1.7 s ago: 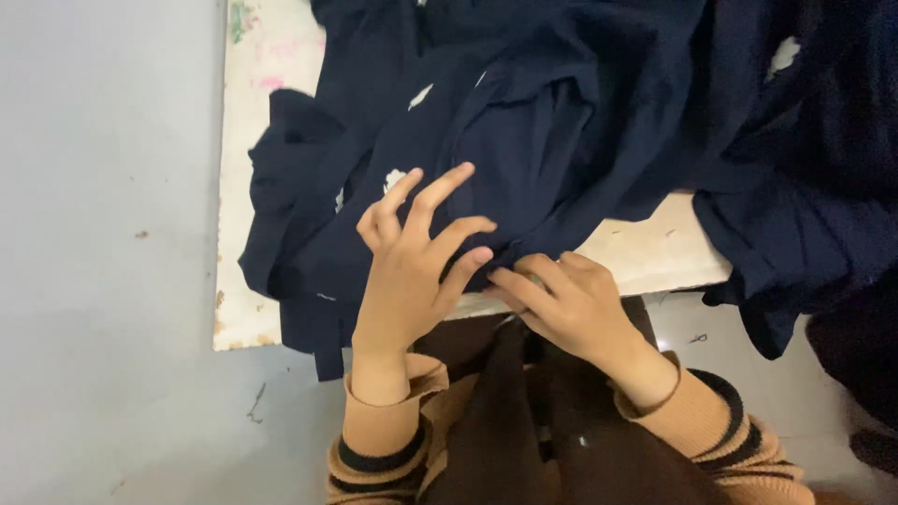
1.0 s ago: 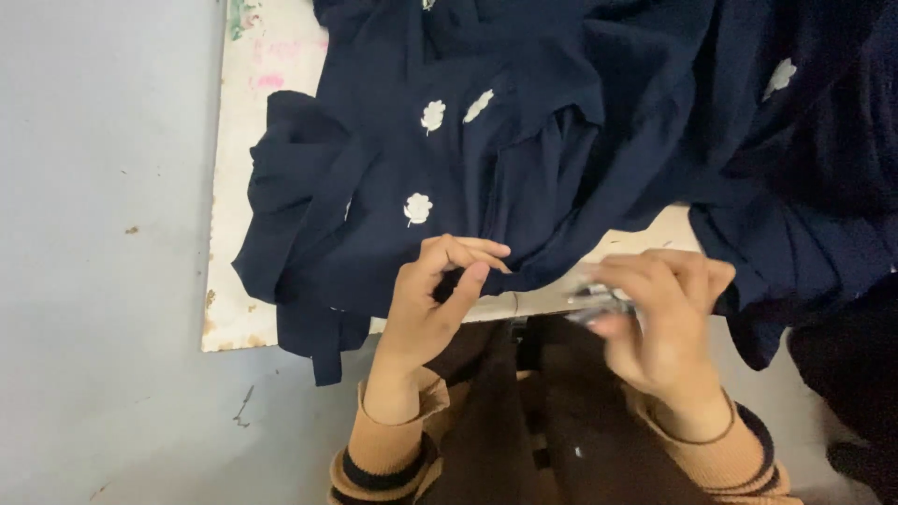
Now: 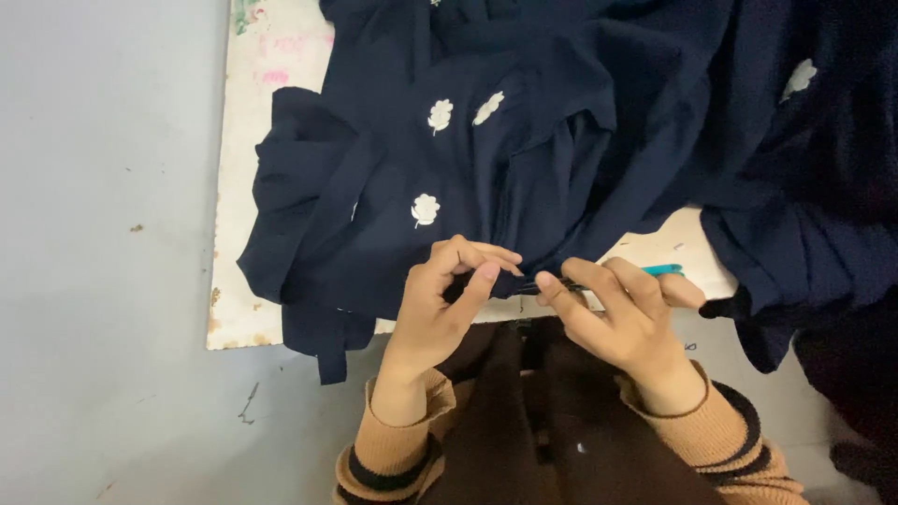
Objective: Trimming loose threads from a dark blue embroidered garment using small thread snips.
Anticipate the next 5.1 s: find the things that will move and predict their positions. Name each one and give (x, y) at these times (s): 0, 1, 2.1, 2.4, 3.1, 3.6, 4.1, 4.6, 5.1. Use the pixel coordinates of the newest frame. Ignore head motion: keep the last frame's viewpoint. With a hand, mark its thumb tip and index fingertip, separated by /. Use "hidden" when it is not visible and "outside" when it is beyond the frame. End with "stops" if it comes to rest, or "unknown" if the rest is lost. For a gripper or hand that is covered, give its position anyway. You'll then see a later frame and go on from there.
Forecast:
teal-handled thread snips: (600, 281) (620, 319) (600, 337) (585, 336) (585, 277) (650, 334) (645, 335) (609, 334) (629, 317)
left hand: (494, 264)/(488, 291) (485, 260)/(476, 276) (474, 262)/(480, 268) (494, 269)/(475, 277) (497, 261)/(481, 281) (506, 271)/(494, 275) (461, 275)/(484, 316) (470, 285)/(497, 321) (478, 284)/(508, 313)
right hand: (578, 284)/(544, 282) (571, 350)/(583, 286) (536, 339)/(592, 281) (540, 329)/(538, 303) (569, 279)/(530, 271) (599, 311)/(595, 282) (591, 300)/(592, 289) (572, 304)/(549, 314) (567, 297)/(561, 287)

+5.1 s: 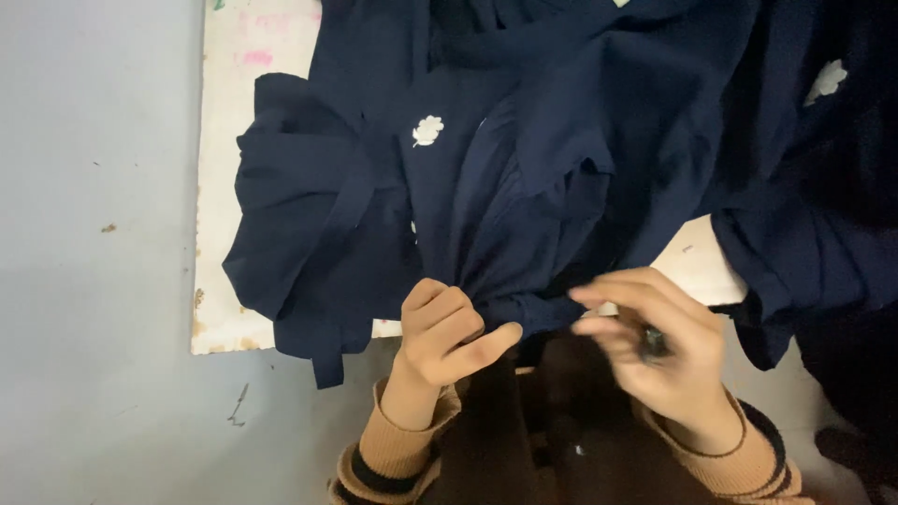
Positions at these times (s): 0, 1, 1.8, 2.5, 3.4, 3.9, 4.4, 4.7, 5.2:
dark blue embroidered garment: (533, 171) (530, 172) (514, 171) (529, 159) (612, 111) outside (525, 259) (588, 283) (599, 226)
teal-handled thread snips: (650, 341) (617, 400) (789, 421) (696, 302) outside hidden hidden hidden (654, 315)
left hand: (486, 300)/(517, 331) (491, 323)/(452, 365) (426, 410)/(441, 394) (466, 310)/(459, 326) (245, 217)/(233, 222) unknown
right hand: (582, 317)/(575, 305) (601, 448)/(587, 373) (715, 422)/(753, 358) (664, 304)/(680, 289) outside unknown

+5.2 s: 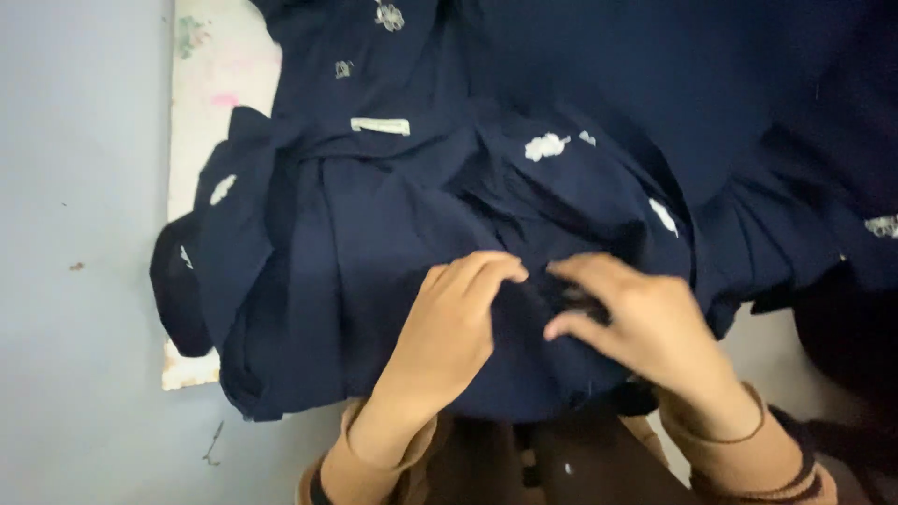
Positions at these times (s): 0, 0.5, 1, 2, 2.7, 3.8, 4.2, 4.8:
dark blue embroidered garment: (512, 224) (509, 228) (483, 223) (459, 226) (457, 232) (451, 225) (451, 228) (460, 228)
teal-handled thread snips: (582, 302) (626, 349) (655, 345) (604, 323) (658, 342) (570, 314) (572, 311) (596, 349)
left hand: (472, 311)/(520, 280) (553, 313)/(512, 324) (515, 329)/(492, 325) (514, 335)/(480, 332) (509, 329)/(457, 334) (512, 336)/(457, 338) (512, 335)/(471, 331) (515, 337)/(489, 318)
right hand: (546, 334)/(552, 269) (567, 288)/(577, 281) (658, 360)/(641, 304) (586, 305)/(581, 318) (575, 352)/(631, 300) (572, 288)/(569, 306) (570, 287)/(563, 307) (528, 323)/(536, 314)

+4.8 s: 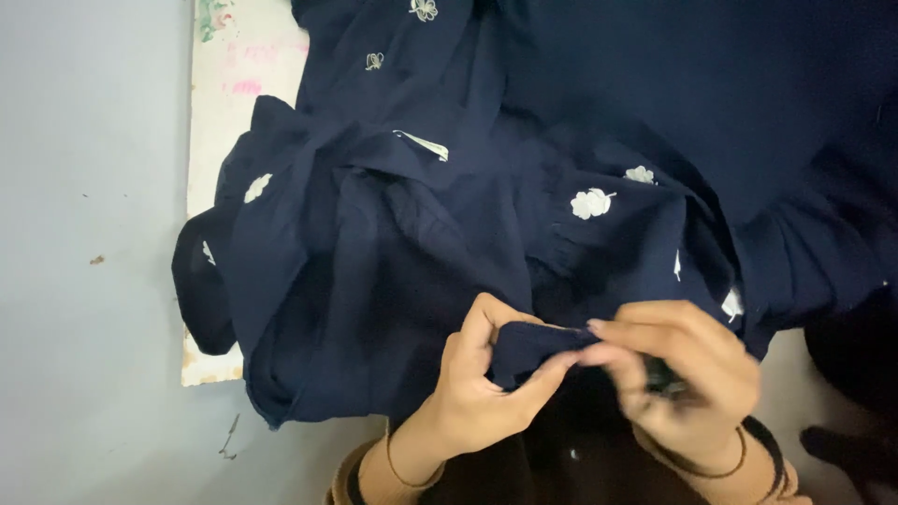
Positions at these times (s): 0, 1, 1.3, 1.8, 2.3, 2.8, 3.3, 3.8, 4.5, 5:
teal-handled thread snips: (664, 379) (689, 353) (654, 339) (667, 340) (622, 318) (620, 321) (713, 370) (736, 390) (722, 377) (607, 334)
left hand: (570, 357)/(541, 334) (569, 353)/(500, 340) (575, 358)/(511, 347) (584, 370)/(536, 339) (564, 356)/(516, 332) (564, 358)/(516, 334) (566, 358)/(500, 338) (552, 346)/(487, 335) stops
right hand: (588, 345)/(594, 334) (698, 378)/(675, 322) (629, 331)/(622, 334) (582, 334)/(575, 337) (616, 334)/(639, 274) (606, 323)/(681, 281) (668, 336)/(639, 353) (676, 344)/(670, 344) (652, 373)/(706, 320) (606, 327)/(602, 324)

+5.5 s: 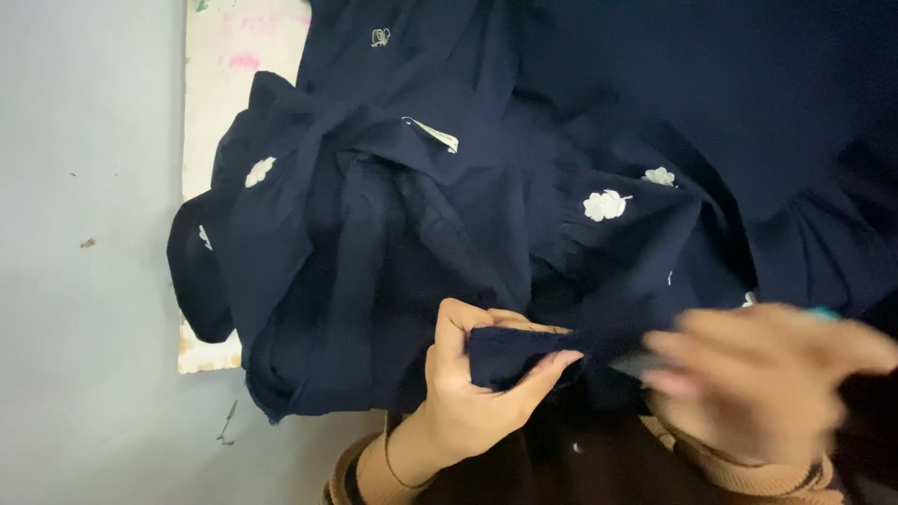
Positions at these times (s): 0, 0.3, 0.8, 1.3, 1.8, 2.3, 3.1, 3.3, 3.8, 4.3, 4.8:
dark blue embroidered garment: (540, 236) (540, 237) (543, 235) (542, 231) (542, 232) (543, 236) (531, 234) (532, 238) (535, 219) (515, 240) (511, 244)
teal-handled thread snips: (652, 365) (763, 369) (623, 402) (749, 350) (633, 326) (872, 234) (687, 369) (645, 403) (761, 282) (749, 365) (666, 393)
left hand: (572, 354)/(509, 333) (560, 358)/(492, 324) (555, 354)/(512, 329) (552, 357)/(487, 323) (552, 363)/(487, 324) (552, 364)/(490, 326) (511, 359)/(502, 387) (515, 384)/(501, 376) (417, 270)/(419, 272) (418, 372)/(408, 376) (449, 379)/(449, 384)
right hand: (690, 376)/(681, 333) (686, 307)/(654, 324) (589, 337)/(594, 330) (718, 350)/(720, 316) (613, 330)/(608, 321) (860, 251)/(863, 265) (613, 350)/(596, 355) (609, 444)/(582, 367) (702, 299)/(725, 217) (684, 335)/(685, 335) (606, 356)/(615, 347)

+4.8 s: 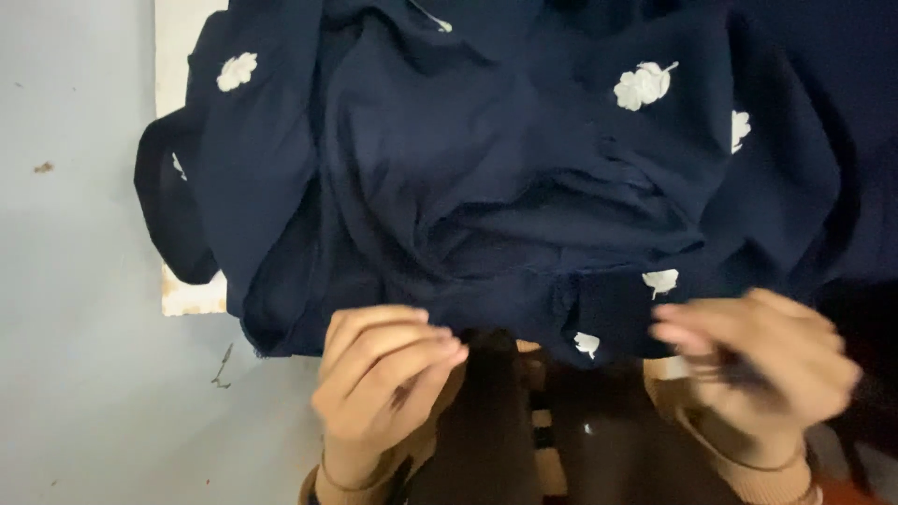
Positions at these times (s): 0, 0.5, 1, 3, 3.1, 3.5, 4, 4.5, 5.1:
dark blue embroidered garment: (540, 175) (544, 181) (541, 178) hidden (543, 122) (522, 130) (519, 140) (521, 146) (537, 174)
teal-handled thread snips: (730, 368) (668, 368) hidden hidden hidden (602, 297) (593, 286) (597, 299) (739, 278)
left hand: (456, 341)/(455, 346) (481, 276)/(480, 305) (479, 285)/(478, 315) (340, 203)/(365, 160) (328, 291)/(351, 280) (477, 247)/(464, 283) (498, 266)/(481, 295) (502, 274)/(485, 302) (493, 295)/(510, 302)
right hand: (652, 319)/(663, 309) (607, 324)/(589, 330) (594, 340)/(626, 304) unknown

